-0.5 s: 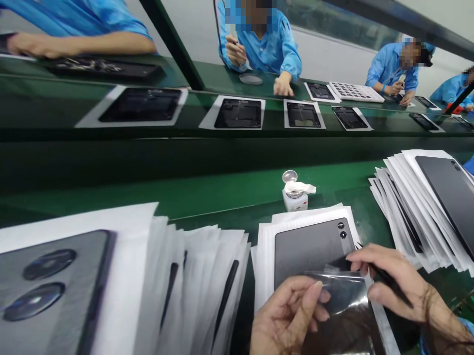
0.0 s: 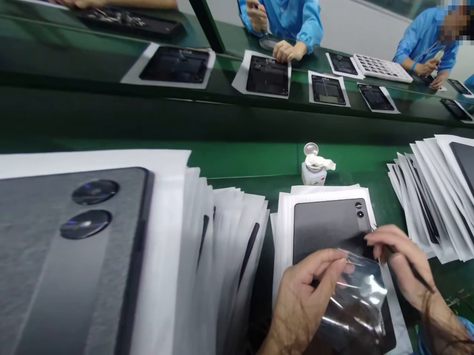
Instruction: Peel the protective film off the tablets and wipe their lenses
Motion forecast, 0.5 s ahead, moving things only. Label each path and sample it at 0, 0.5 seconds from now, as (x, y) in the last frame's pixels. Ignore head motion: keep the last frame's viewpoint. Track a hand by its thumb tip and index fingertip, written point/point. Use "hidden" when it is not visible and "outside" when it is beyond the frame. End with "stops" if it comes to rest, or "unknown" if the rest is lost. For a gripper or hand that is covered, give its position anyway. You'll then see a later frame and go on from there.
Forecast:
black tweezers: (409, 264) (410, 252)
right hand: (391, 259)/(367, 245) (374, 260)/(384, 262)

